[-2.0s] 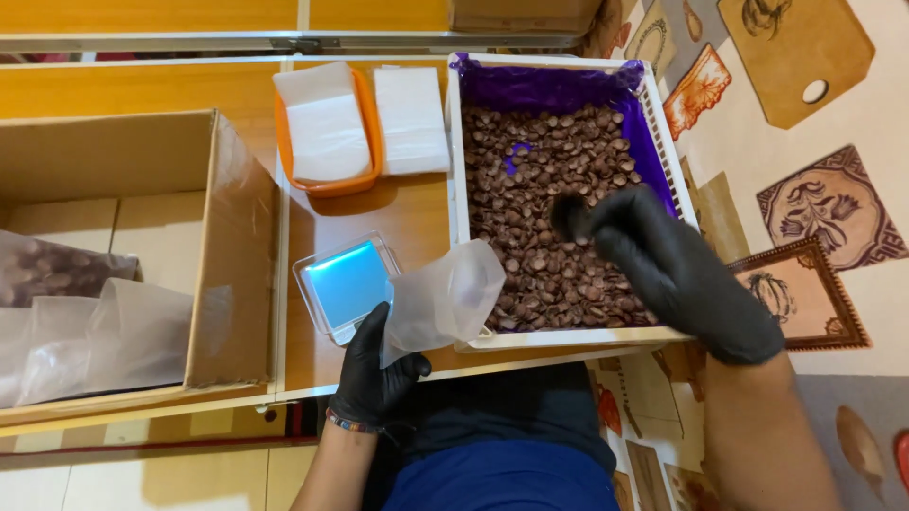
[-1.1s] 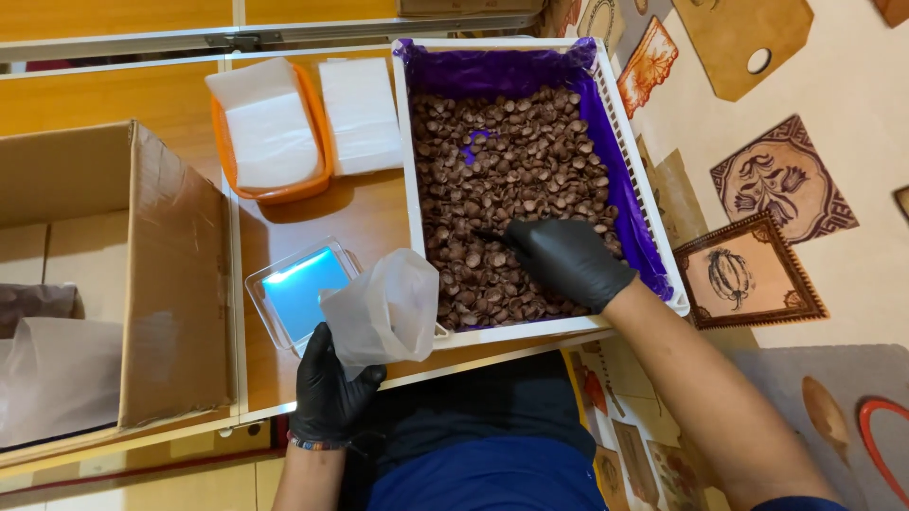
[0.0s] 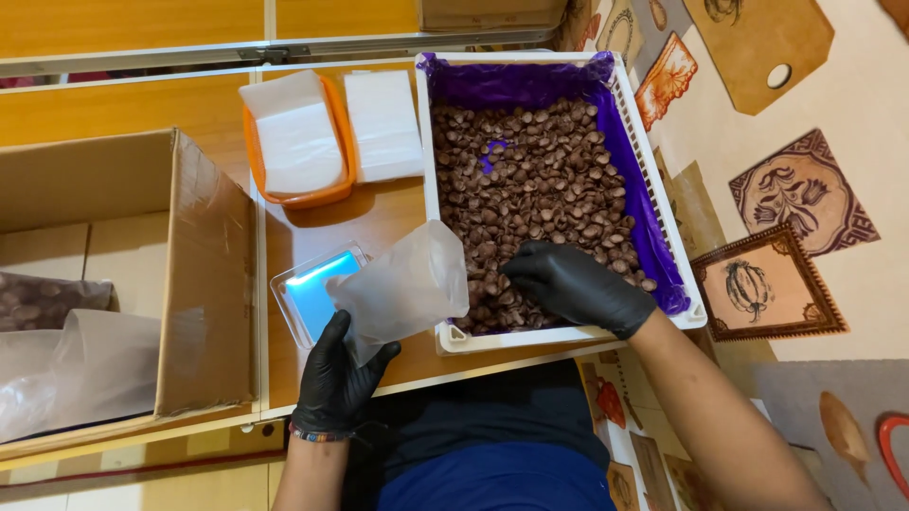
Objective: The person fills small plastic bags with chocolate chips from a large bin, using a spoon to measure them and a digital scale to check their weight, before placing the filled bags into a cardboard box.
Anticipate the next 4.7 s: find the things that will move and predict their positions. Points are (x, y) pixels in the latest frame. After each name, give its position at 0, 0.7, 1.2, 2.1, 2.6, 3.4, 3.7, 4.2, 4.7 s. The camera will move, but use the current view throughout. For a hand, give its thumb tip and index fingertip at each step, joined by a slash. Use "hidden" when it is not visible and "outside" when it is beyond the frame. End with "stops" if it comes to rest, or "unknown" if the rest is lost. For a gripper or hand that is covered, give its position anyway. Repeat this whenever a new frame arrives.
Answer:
translucent plastic bag: (403, 288) (442, 281) (418, 278) (407, 285) (409, 282) (459, 274) (437, 263) (424, 265) (408, 268)
metal spoon: (503, 273) (494, 237) (540, 200) (508, 294) (506, 281) (500, 231) (545, 195) (496, 226) (503, 258)
left hand: (347, 315)/(356, 286) (391, 302)/(392, 272) (373, 301)/(387, 273) (340, 306)/(364, 282) (351, 306)/(364, 282) (408, 296)/(409, 272) (386, 298)/(394, 267) (369, 291)/(386, 271) (353, 294)/(371, 272)
right hand: (512, 285)/(499, 275) (575, 232)/(520, 233) (584, 203)/(566, 191) (512, 306)/(497, 291) (516, 282)/(500, 273) (529, 215)/(523, 214) (576, 208)/(574, 201) (518, 230)/(509, 219) (529, 269)/(515, 254)

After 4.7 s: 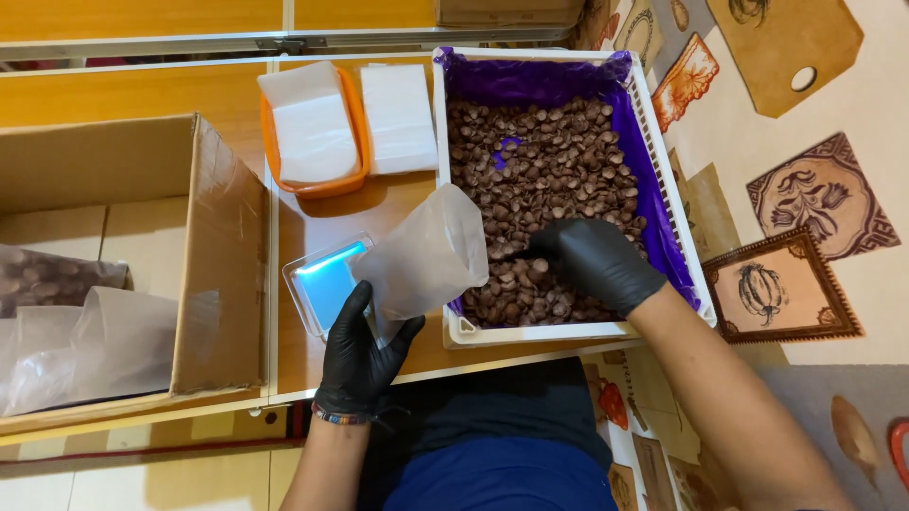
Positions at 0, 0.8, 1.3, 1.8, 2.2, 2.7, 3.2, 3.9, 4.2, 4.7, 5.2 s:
translucent plastic bag: (422, 260) (418, 262) (427, 267) (449, 270) (470, 267) (440, 260) (432, 262) (425, 264) (436, 266) (468, 268) (445, 262)
metal spoon: (516, 254) (521, 271) (514, 286) (560, 237) (526, 232) (597, 250) (567, 295) (504, 284) (547, 245) (540, 223) (534, 203)
left hand: (367, 282)/(385, 262) (360, 284)/(378, 267) (367, 287)/(381, 269) (391, 286)/(396, 264) (414, 282)/(424, 259) (389, 292)/(394, 263) (378, 283)/(395, 268) (369, 285)/(381, 268) (384, 283)/(388, 266) (457, 330)/(409, 268) (388, 278)/(410, 269)
right hand: (541, 266)/(527, 250) (547, 285)/(525, 276) (541, 296)/(520, 282) (590, 243)/(568, 232) (552, 232)/(565, 236) (607, 247)/(612, 254) (568, 297)/(554, 290) (520, 286)/(505, 280) (568, 257)/(552, 248) (540, 224)/(538, 225) (565, 211)/(551, 199)

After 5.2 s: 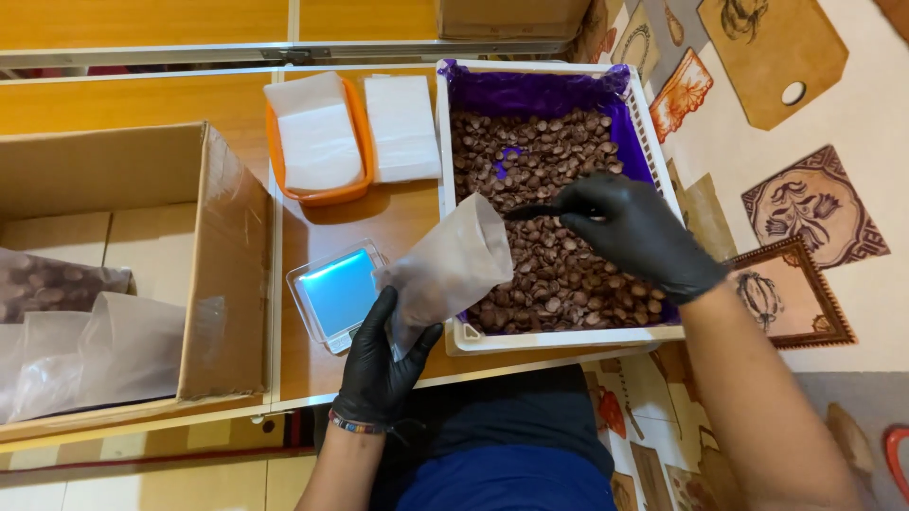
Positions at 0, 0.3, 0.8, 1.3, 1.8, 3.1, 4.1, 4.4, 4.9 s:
translucent plastic bag: (447, 268) (432, 263) (426, 269) (432, 270) (443, 272) (467, 265) (449, 268) (454, 273) (447, 271)
metal spoon: (535, 212) (512, 243) (531, 272) (515, 285) (568, 233) (579, 225) (530, 296) (523, 298) (511, 296)
left hand: (392, 284)/(412, 275) (382, 292)/(403, 278) (373, 299)/(392, 278) (389, 298)/(389, 269) (399, 292)/(399, 265) (421, 294)/(423, 261) (403, 296)/(408, 272) (411, 301)/(416, 274) (402, 297)/(407, 273)
right hand: (566, 219)/(552, 207) (536, 250)/(522, 241) (539, 284)/(524, 274) (530, 297)/(510, 288) (575, 253)/(556, 236) (612, 222)/(592, 225) (539, 306)/(530, 304) (521, 313)/(524, 307) (520, 311)/(506, 306)

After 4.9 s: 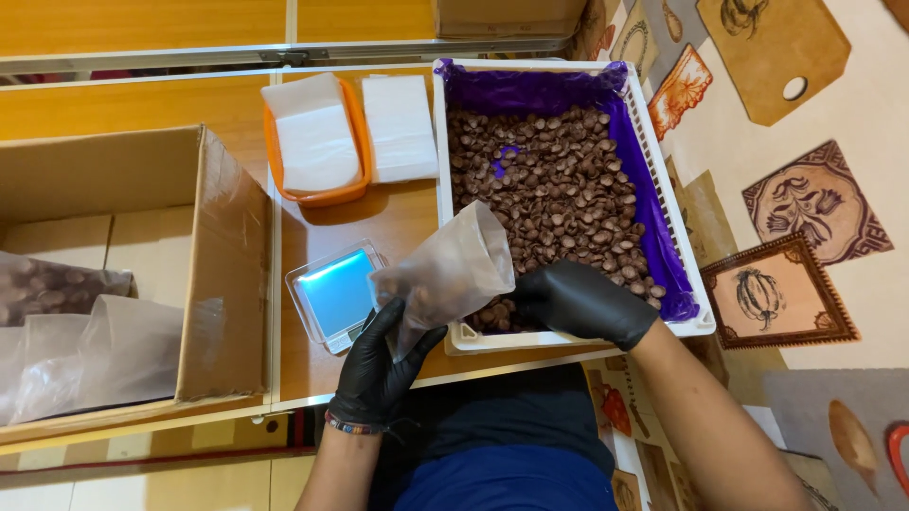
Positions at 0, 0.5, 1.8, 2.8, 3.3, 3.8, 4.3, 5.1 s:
translucent plastic bag: (445, 273) (429, 270) (438, 268) (428, 273) (442, 276) (413, 273) (442, 274) (430, 265)
metal spoon: (510, 297) (532, 281) (515, 236) (540, 289) (507, 298) (500, 288) (543, 237) (554, 206)
left hand: (400, 299)/(405, 275) (383, 295)/(387, 269) (388, 284)/(408, 272) (382, 291)/(399, 277) (391, 292)/(408, 276) (364, 291)/(380, 276) (394, 286)/(400, 270) (391, 292)/(397, 267)
right hand: (519, 312)/(505, 307) (551, 281)/(527, 272) (536, 250)/(526, 234) (562, 296)/(542, 287) (514, 311)/(499, 300) (525, 292)/(499, 285) (578, 241)/(556, 230) (574, 221)/(565, 208)

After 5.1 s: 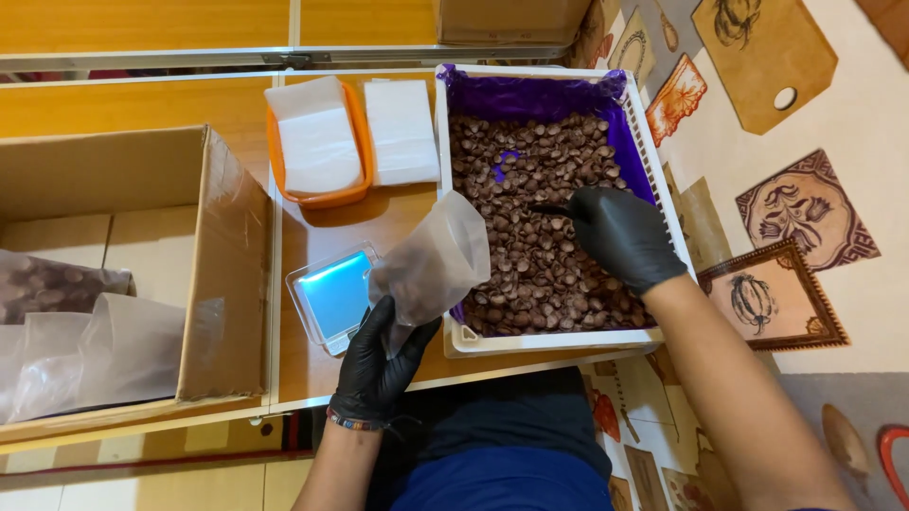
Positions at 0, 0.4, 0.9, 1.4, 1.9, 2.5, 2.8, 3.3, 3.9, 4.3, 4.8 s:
translucent plastic bag: (430, 267) (427, 272) (417, 271) (414, 272) (419, 274) (435, 274) (465, 272) (463, 269) (460, 271) (433, 271) (425, 276)
metal spoon: (552, 210) (502, 220) (529, 253) (537, 282) (504, 283) (552, 242) (557, 232) (527, 209) (516, 281) (531, 219) (506, 178)
left hand: (392, 293)/(398, 268) (387, 296)/(392, 272) (376, 297)/(385, 271) (374, 297)/(382, 273) (378, 302)/(385, 269) (391, 292)/(402, 266) (423, 285)/(437, 257) (417, 294)/(424, 265) (418, 291)/(430, 263) (387, 286)/(413, 262) (408, 312)/(392, 270)
right hand: (572, 225)/(564, 212) (522, 228)/(517, 224) (555, 263)/(537, 238) (546, 292)/(520, 276) (527, 291)/(501, 277) (571, 250)/(551, 236) (571, 236)/(544, 227) (578, 217)/(558, 205) (529, 282)/(519, 276) (572, 227)/(527, 224) (522, 182)/(519, 180)

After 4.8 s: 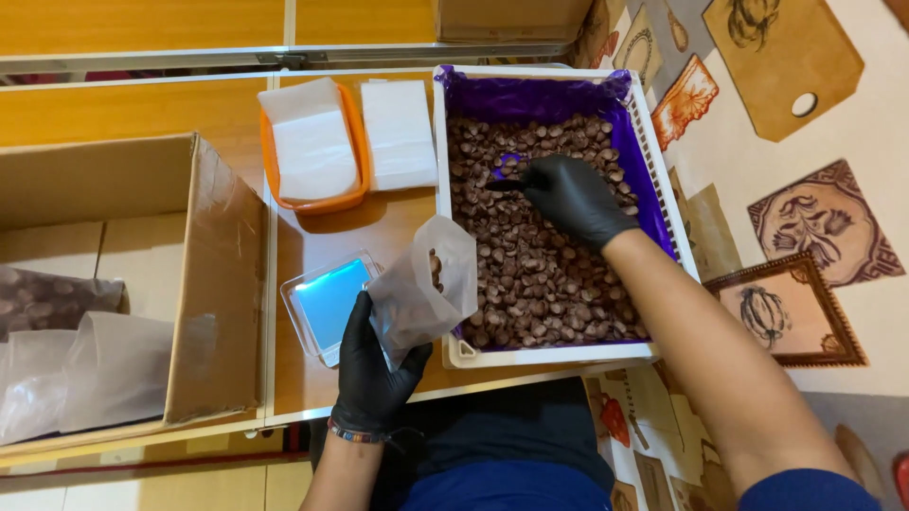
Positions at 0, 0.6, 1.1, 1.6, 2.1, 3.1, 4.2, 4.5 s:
translucent plastic bag: (423, 288) (416, 293) (420, 294) (422, 294) (426, 291) (461, 289) stops
metal spoon: (507, 185) (498, 249) (511, 264) (530, 285) (510, 298) (570, 241) (542, 294) hidden
left hand: (406, 327)/(389, 281) (405, 327)/(386, 283) (422, 348)/(374, 290) (422, 349)/(369, 293) (382, 314)/(395, 291) (419, 303)/(436, 277) (392, 288)/(429, 280) (398, 296)/(437, 282)
right hand: (524, 189)/(521, 186) (529, 265)/(497, 259) (522, 270)/(514, 262) (548, 288)/(528, 287) (516, 310)/(498, 291) (611, 254)/(578, 229) (556, 276)/(546, 246) (520, 323)/(513, 313)

